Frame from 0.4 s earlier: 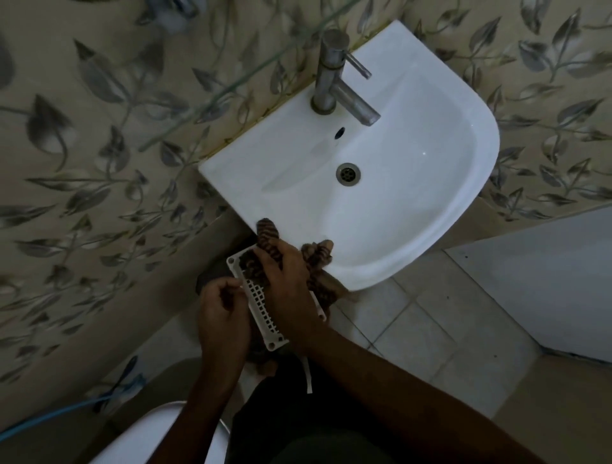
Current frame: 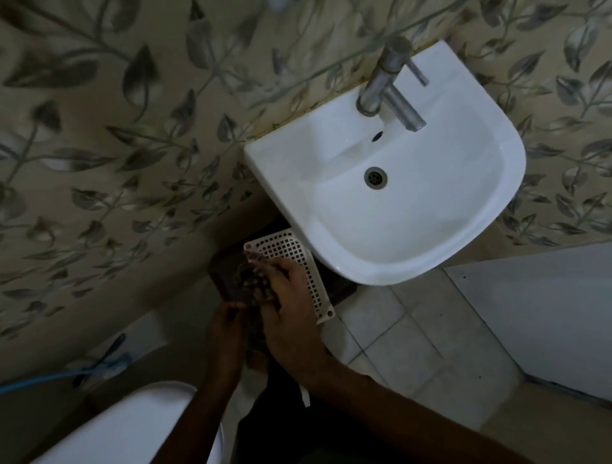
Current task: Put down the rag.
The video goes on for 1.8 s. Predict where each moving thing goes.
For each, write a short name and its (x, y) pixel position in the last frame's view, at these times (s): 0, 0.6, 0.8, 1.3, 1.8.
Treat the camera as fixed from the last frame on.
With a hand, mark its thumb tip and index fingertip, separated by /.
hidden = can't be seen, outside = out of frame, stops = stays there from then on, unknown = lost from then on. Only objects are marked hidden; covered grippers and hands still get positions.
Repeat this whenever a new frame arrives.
dark striped rag: (254, 287) (285, 272) (287, 270) (283, 274) (282, 268)
left hand: (243, 307)/(251, 309) (259, 323)/(264, 319) (260, 309)/(266, 305) (269, 308)/(276, 301) (275, 275)/(280, 273)
right hand: (263, 285)/(256, 262) (283, 265)/(280, 262) (286, 265)/(286, 264) (277, 288)/(286, 276) (284, 276)/(281, 251)

